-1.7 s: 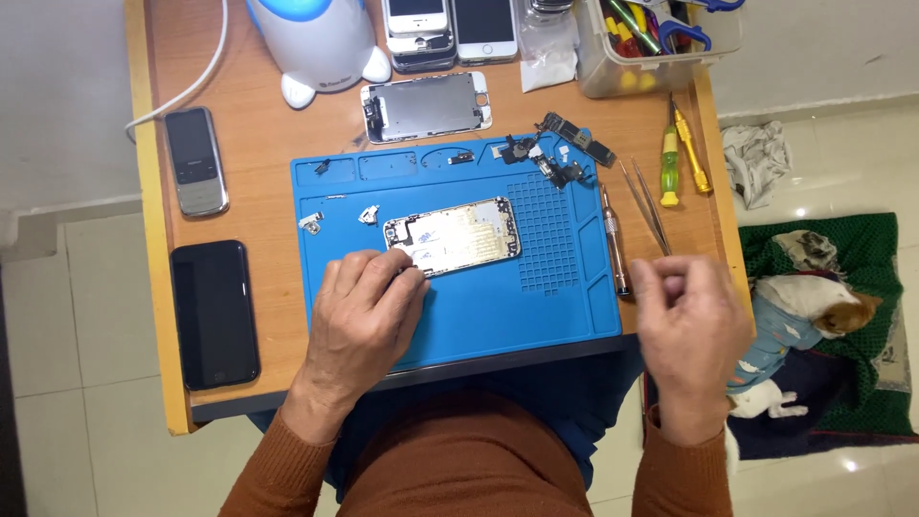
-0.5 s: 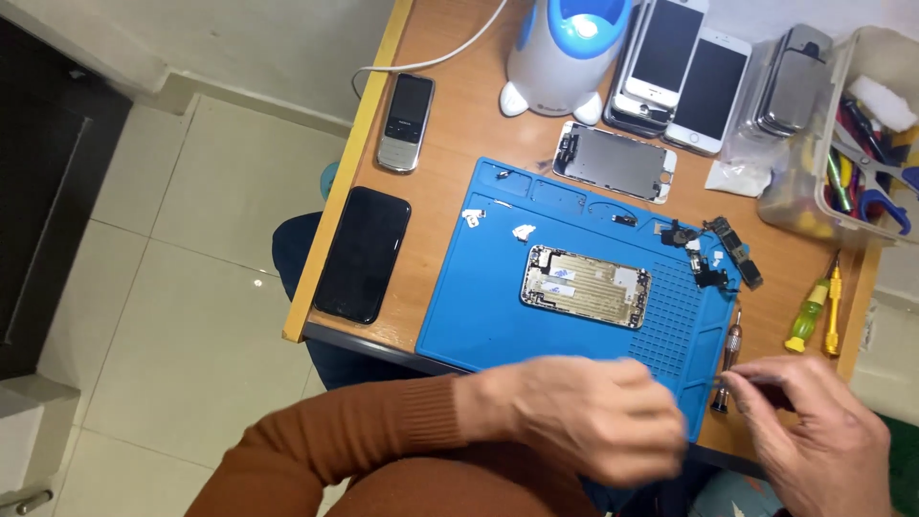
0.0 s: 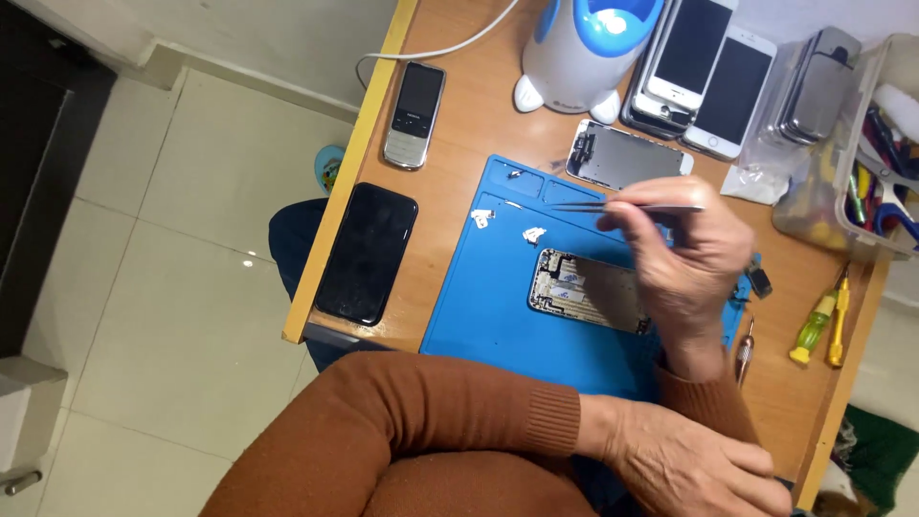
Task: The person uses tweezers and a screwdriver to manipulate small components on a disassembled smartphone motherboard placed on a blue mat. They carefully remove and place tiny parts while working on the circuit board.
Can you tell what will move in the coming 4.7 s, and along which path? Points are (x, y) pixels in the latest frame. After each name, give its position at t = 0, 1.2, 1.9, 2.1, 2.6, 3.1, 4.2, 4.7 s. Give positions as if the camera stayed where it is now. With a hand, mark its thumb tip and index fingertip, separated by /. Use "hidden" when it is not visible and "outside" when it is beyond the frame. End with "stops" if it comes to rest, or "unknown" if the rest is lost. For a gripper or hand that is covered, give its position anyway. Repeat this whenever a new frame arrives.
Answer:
metal tweezers: (626, 208) (576, 218) (578, 219) (578, 218) (579, 218) (591, 231) (670, 379) (678, 382)
tiny silver metal strip: (513, 204) (513, 204) (513, 204) (515, 205) (513, 207) (527, 207) (618, 296) hidden
left hand: outside (736, 504)/(720, 496) (733, 499)/(720, 495) (733, 499)/(722, 495) (733, 499)/(723, 495) (730, 508)/(718, 500) (625, 307)/(629, 295) (615, 294)/(611, 302)
right hand: (617, 200)/(627, 210) (541, 218)/(546, 213) (546, 216)/(551, 211) (547, 213)/(552, 209) (550, 213)/(552, 209) (563, 229)/(571, 225) (658, 374)/(651, 370) (657, 368)/(656, 367)

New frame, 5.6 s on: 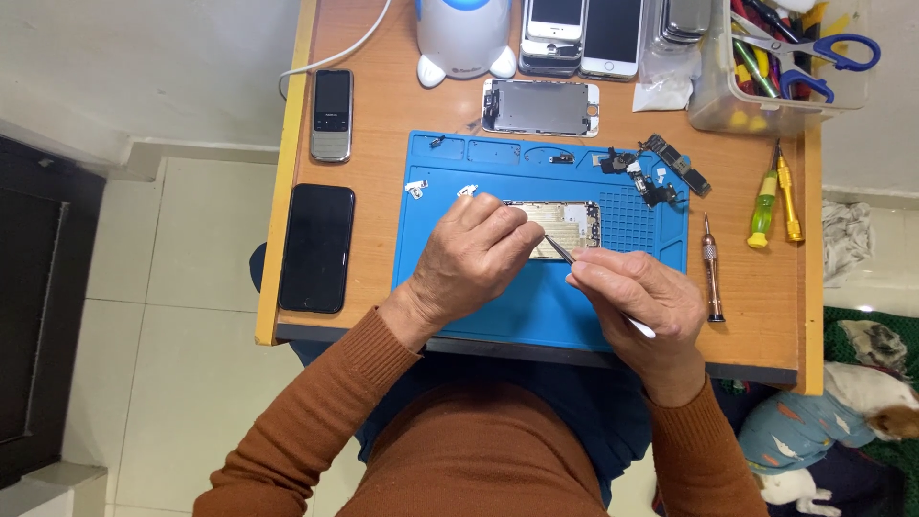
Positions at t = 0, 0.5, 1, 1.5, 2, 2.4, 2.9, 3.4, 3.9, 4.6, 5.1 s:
metal tweezers: (595, 281) (608, 266) (612, 233) (608, 230) (612, 224) (632, 234) (683, 269) (785, 299) (755, 290) (745, 274) (745, 274)
copper-colored precision screwdriver: (711, 267) (711, 267) (711, 267) (711, 267) (711, 267) (711, 267) (711, 267) (711, 267) (711, 267) (709, 272) (659, 195)
left hand: (534, 223)/(530, 236) (524, 227)/(521, 205) (534, 204)/(533, 196) (539, 208)/(536, 203) (545, 200)/(543, 202) (544, 199)/(545, 201) (538, 192)/(538, 200) (539, 195)/(537, 201) (541, 196)/(535, 200) (592, 285)/(559, 290) (694, 410)/(732, 409)
right hand: (573, 271)/(568, 272) (588, 251)/(578, 253) (587, 224)/(582, 224) (582, 219)/(577, 220) (584, 215)/(581, 217) (603, 220)/(603, 220) (646, 258)/(663, 242) (768, 281)/(771, 268) (757, 305)/(740, 278) (715, 298)/(719, 273) (693, 209)/(692, 192)

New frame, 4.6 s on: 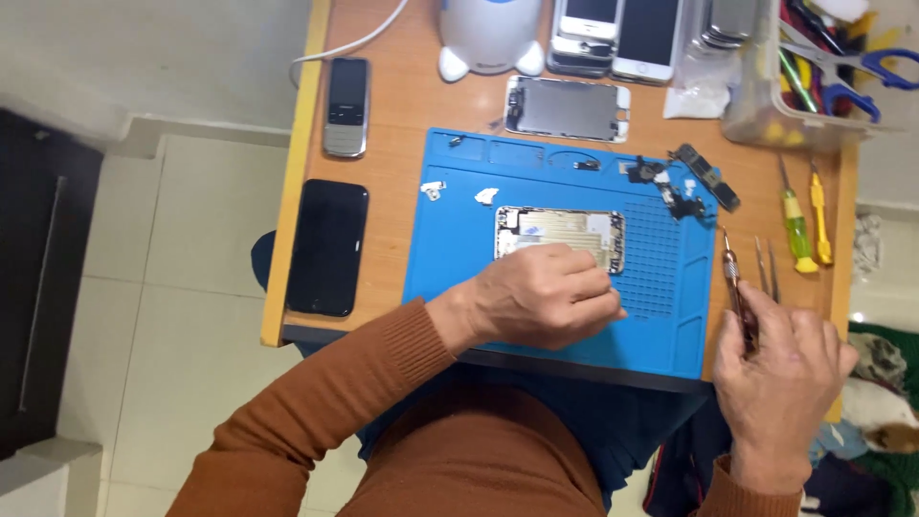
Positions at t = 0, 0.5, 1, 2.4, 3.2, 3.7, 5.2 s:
copper-colored precision screwdriver: (737, 290) (610, 210) (403, 129) hidden (777, 180) (765, 174) (758, 184)
left hand: (624, 306)/(588, 307) (730, 446)/(769, 446) (710, 416)/(717, 412) (675, 214)/(651, 238) (577, 145)/(583, 164) (582, 153)/(585, 168) (564, 145)/(575, 157)
right hand: (740, 317)/(747, 291) (736, 229)/(736, 212) (518, 189)/(510, 182) (653, 217)/(644, 225) (682, 219)/(664, 216) (682, 220)/(661, 216) (657, 225)/(656, 214)

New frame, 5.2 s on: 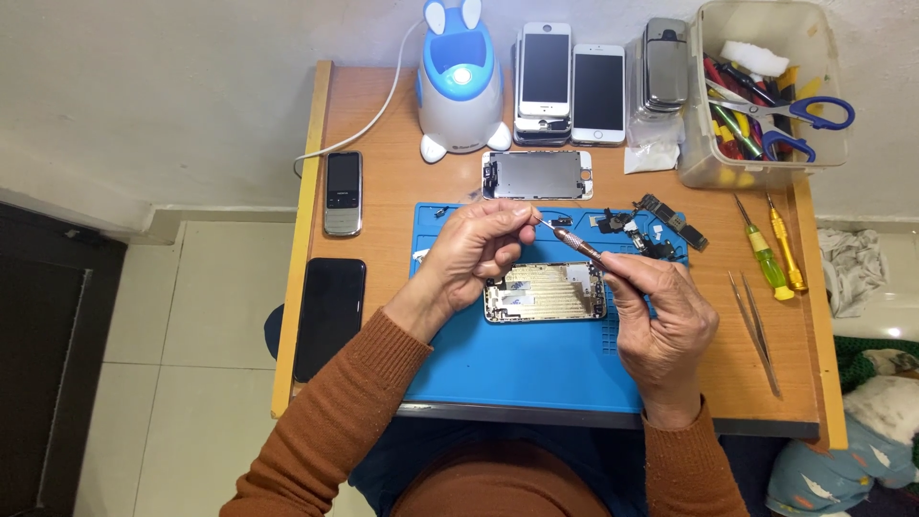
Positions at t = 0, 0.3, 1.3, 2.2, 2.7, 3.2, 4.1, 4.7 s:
copper-colored precision screwdriver: (592, 254) (590, 253) (591, 254) (592, 254) (591, 254) (590, 254) (620, 274) (631, 298)
left hand: (523, 206)/(536, 215) (523, 207)/(535, 216) (520, 198)/(535, 217) (528, 205)/(536, 218) (527, 206)/(538, 217) (526, 205)/(538, 217) (511, 209)/(514, 217) (527, 317)/(535, 272)
right hand: (609, 270)/(606, 260) (608, 268)/(605, 260) (611, 266)/(606, 256) (611, 265)/(606, 255) (607, 266)/(603, 258) (607, 265)/(603, 257) (638, 291)/(639, 279) (647, 314)/(648, 303)

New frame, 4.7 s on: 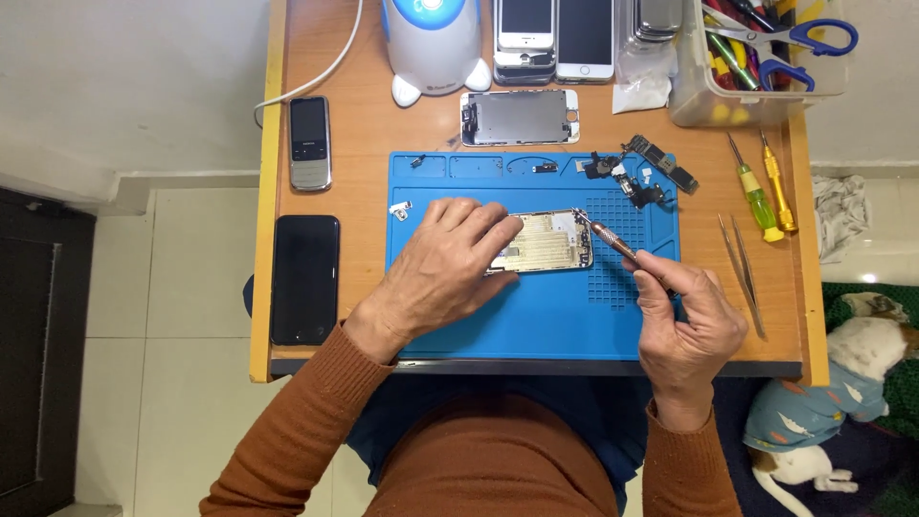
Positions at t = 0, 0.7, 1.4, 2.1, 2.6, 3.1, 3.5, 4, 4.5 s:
copper-colored precision screwdriver: (622, 248) (598, 247) (590, 245) (587, 244) (582, 241) (587, 242) (593, 237) (589, 238) (584, 240)
left hand: (515, 273)/(522, 225) (523, 257)/(516, 225) stops
right hand: (638, 265)/(640, 253) (604, 256)/(604, 247) (598, 254)/(596, 246) (594, 253)/(591, 245) (582, 248)/(584, 240) (590, 240)/(594, 245) (586, 239)/(606, 242) (594, 248)/(586, 257) (579, 237)/(588, 256)

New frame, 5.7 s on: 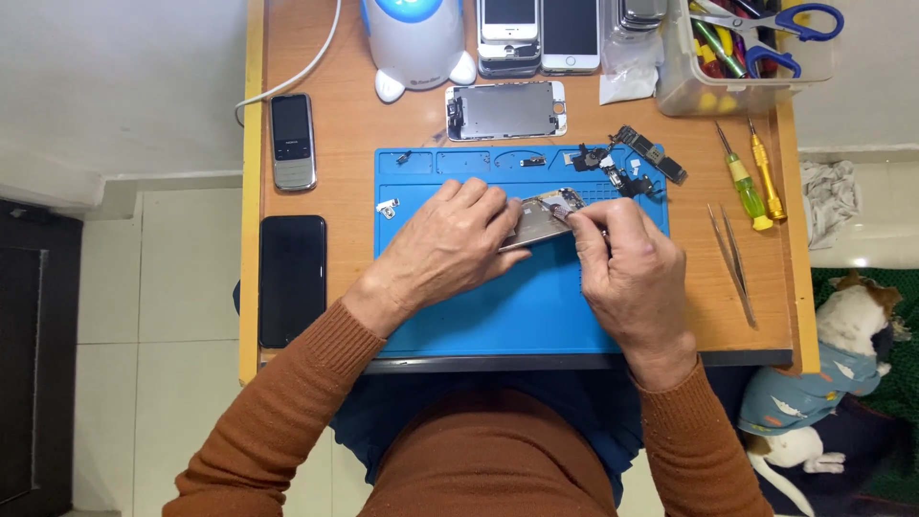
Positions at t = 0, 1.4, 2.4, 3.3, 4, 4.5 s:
copper-colored precision screwdriver: (576, 223) (570, 227) (574, 230) (574, 235) (593, 250) (610, 254)
left hand: (522, 246)/(513, 208) (521, 248)/(508, 217) (519, 245)/(508, 217) (518, 247)/(509, 215) (511, 270)/(501, 222) (512, 270)/(505, 217)
right hand: (578, 213)/(582, 219) (572, 230)/(574, 217) (564, 227)/(591, 236) (579, 234)/(594, 252) (609, 259)/(620, 283) (621, 264)/(623, 267)

